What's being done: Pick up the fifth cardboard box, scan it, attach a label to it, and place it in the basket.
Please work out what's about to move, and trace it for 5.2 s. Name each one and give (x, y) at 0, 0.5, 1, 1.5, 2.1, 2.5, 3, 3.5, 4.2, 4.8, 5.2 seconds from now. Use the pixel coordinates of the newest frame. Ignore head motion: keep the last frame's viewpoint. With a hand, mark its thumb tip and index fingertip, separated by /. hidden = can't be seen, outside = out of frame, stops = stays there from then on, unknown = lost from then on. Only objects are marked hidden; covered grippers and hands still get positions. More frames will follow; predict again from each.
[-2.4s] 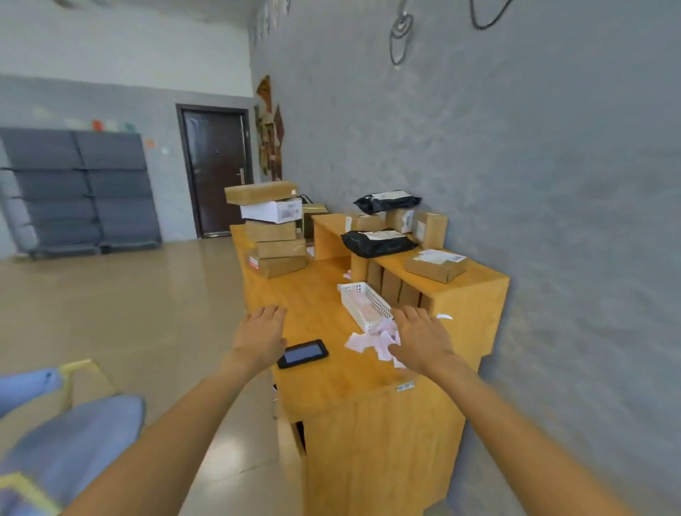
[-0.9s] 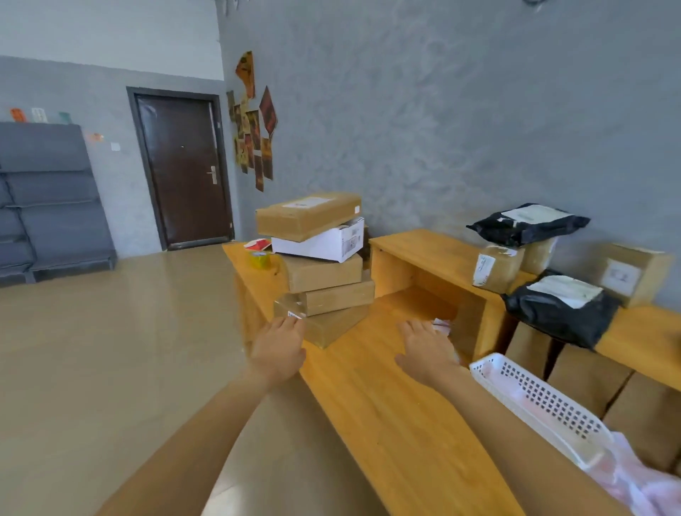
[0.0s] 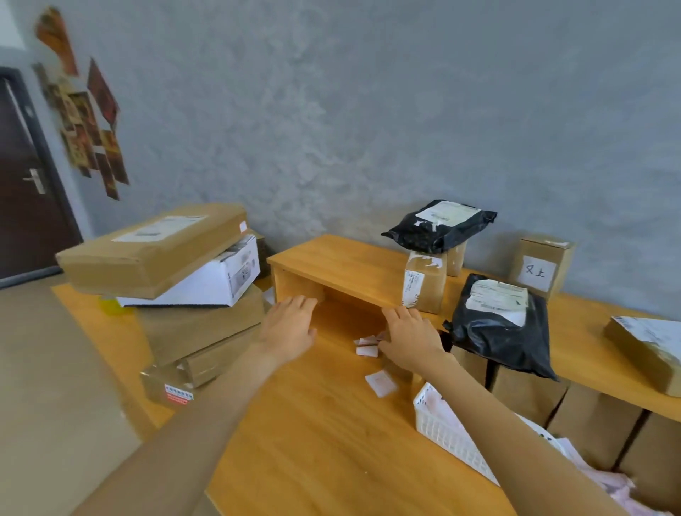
long brown cardboard box with shipping label: (158, 248) (174, 246) (172, 251) (196, 220) (296, 271) (352, 390) (381, 497) (397, 507) (386, 471) (385, 476) (385, 478)
left hand: (317, 323)/(317, 291) (161, 224)/(155, 204) (129, 228)/(132, 239) (148, 207)/(156, 215) (261, 224)/(274, 239) (326, 329)/(333, 343) (371, 423)/(371, 433) (392, 436)/(387, 440) (379, 405)/(372, 407) (380, 409)/(372, 414) (380, 411)/(373, 415)
right hand: (379, 334)/(383, 308) (224, 248)/(243, 233) (193, 216)/(210, 232) (212, 199)/(231, 200) (306, 237)/(338, 239) (373, 362)/(394, 365) (440, 500)/(462, 512) outside outside outside outside

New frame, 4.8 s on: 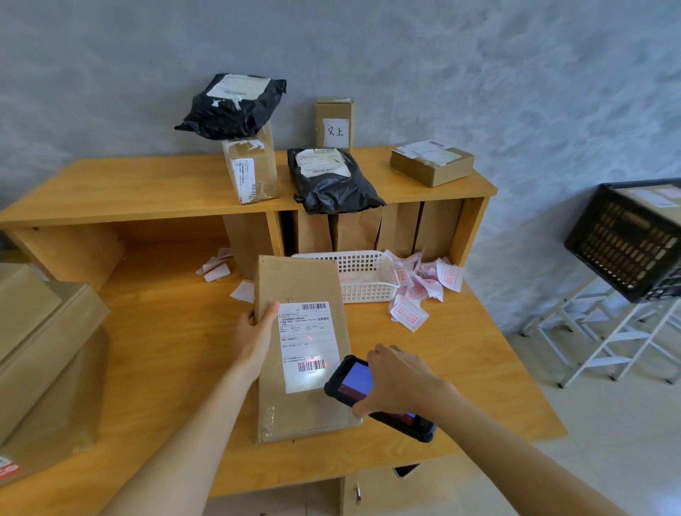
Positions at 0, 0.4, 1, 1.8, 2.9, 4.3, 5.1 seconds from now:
long brown cardboard box with shipping label: (305, 346) (306, 347) (308, 355) (356, 380) (363, 378) stops
black handheld scanner: (379, 398) (386, 399) (397, 413) (427, 387) (427, 379) stops
left hand: (276, 301)/(269, 311) (277, 303)/(270, 312) (277, 309)/(269, 319) (321, 333)/(320, 368) (359, 312)/(352, 301) (351, 302)/(352, 303) (355, 299)/(355, 299)
right hand: (349, 405)/(371, 367) (354, 410)/(376, 365) (365, 417)/(386, 374) (398, 370)/(441, 353) (411, 316)/(428, 306) (374, 304)/(370, 293) (360, 310)/(360, 305)

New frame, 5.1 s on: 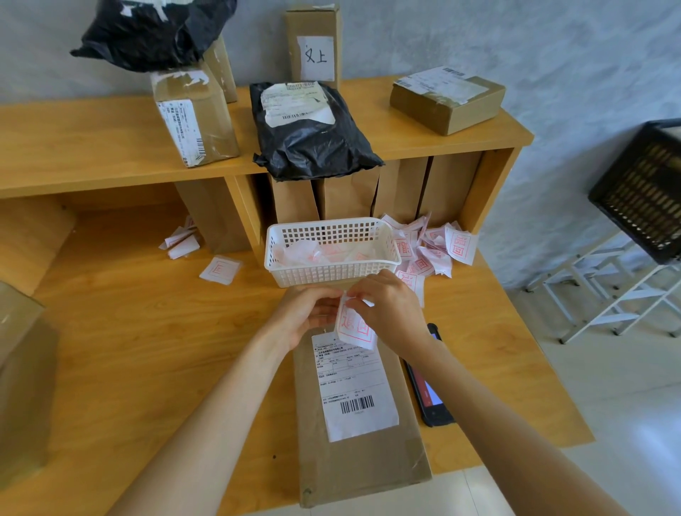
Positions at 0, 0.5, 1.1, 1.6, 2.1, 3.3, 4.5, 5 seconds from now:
white sticker with red stamp: (355, 322) (348, 288) (375, 300) (364, 302) (336, 286) (339, 302) stops
translucent sticker backing paper: hidden (328, 269) (313, 253) (304, 253) stops
left hand: (344, 291)/(345, 289) (307, 254)/(304, 250) (300, 245)/(296, 245) (345, 303)/(344, 298) (316, 296)/(318, 295) (318, 309)/(315, 304) (315, 315)/(307, 285) (332, 308)/(327, 280)
right hand: (351, 304)/(350, 298) (366, 281)/(367, 281) (383, 278)/(384, 275) (359, 274)/(360, 272) (357, 298)/(369, 310) (366, 300)/(371, 302) (365, 310)/(366, 282) (344, 306)/(345, 279)

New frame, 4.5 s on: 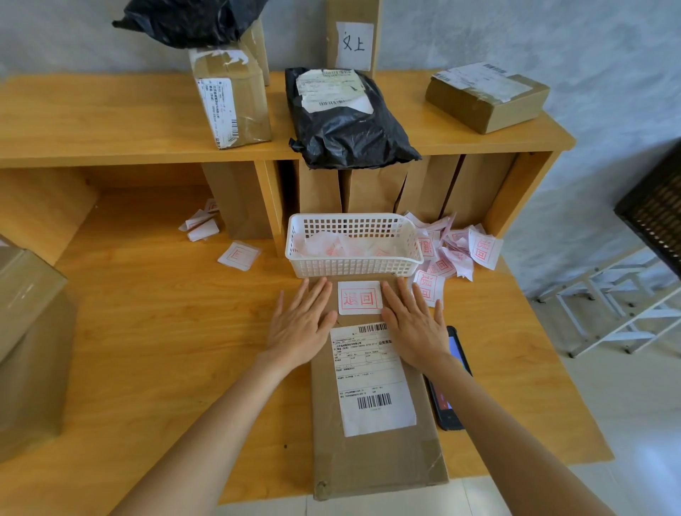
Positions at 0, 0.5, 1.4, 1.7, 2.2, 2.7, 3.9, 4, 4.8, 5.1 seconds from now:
long brown cardboard box with shipping label: (373, 385) (373, 385) (372, 384) (369, 383) (391, 376) outside outside outside outside outside
white sticker with red stamp: (360, 298) (360, 298) (360, 298) (359, 300) (396, 259) outside outside outside outside outside
left hand: (335, 308)/(328, 277) (352, 302)/(349, 273) (317, 332)/(299, 315) (313, 342)/(321, 331) (353, 322)/(344, 288) outside outside outside outside outside
right hand: (386, 307)/(387, 279) (364, 302)/(367, 274) (402, 340)/(411, 321) (397, 349)/(394, 337) (441, 330)/(445, 305) outside outside outside outside outside

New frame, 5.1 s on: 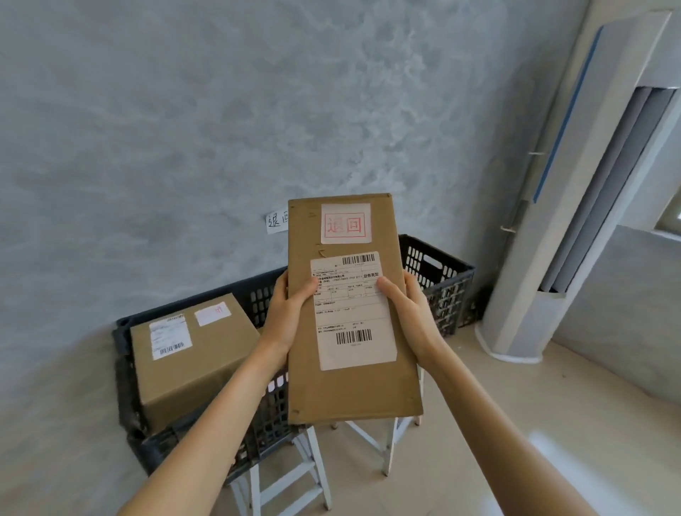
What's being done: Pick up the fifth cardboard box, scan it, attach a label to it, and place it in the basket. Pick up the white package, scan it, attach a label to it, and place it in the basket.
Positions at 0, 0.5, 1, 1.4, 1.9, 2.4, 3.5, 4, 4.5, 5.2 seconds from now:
long brown cardboard box with shipping label: (350, 309) (304, 249) (295, 279) (299, 286) (297, 300) (294, 312) (298, 317) (307, 276) (307, 276) hidden
white sticker with red stamp: (346, 223) (292, 206) (273, 247) (278, 256) (277, 271) (279, 282) (283, 290) (293, 280) hidden hidden
left hand: (317, 278)/(308, 268) (278, 243)/(269, 243) (270, 280)/(264, 284) (272, 284)/(267, 287) (270, 297)/(268, 305) (272, 307)/(264, 315) (274, 313)/(268, 323) (221, 257)/(210, 252) (36, 274)/outside unknown
right hand: (377, 279)/(386, 268) (317, 239)/(323, 234) (299, 272)/(300, 272) (302, 281)/(299, 284) (297, 290)/(301, 298) (301, 301)/(308, 307) (298, 301)/(311, 302) (274, 244)/(264, 225) (144, 239)/(115, 208) unknown

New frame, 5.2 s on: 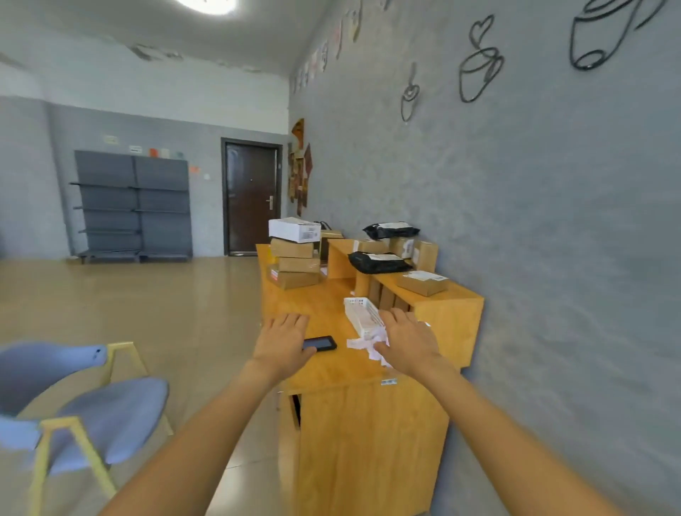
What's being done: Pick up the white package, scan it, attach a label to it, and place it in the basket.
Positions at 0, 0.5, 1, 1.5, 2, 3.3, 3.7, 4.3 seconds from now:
white cardboard package: (295, 230) (295, 230) (295, 230) (295, 230) (295, 230) (301, 232) (303, 242) (320, 243)
left hand: (318, 340)/(309, 309) (202, 313)/(194, 294) (164, 277)/(162, 261) (210, 254)/(214, 246) (251, 231)/(249, 226) (282, 210)/(283, 211) (283, 208)/(291, 214) (306, 215)/(309, 223)
right hand: (373, 339)/(379, 309) (252, 309)/(256, 294) (213, 270)/(216, 260) (238, 255)/(245, 245) (276, 230)/(287, 230) (308, 215)/(314, 223) (303, 221)/(300, 226) (295, 221)/(309, 230)

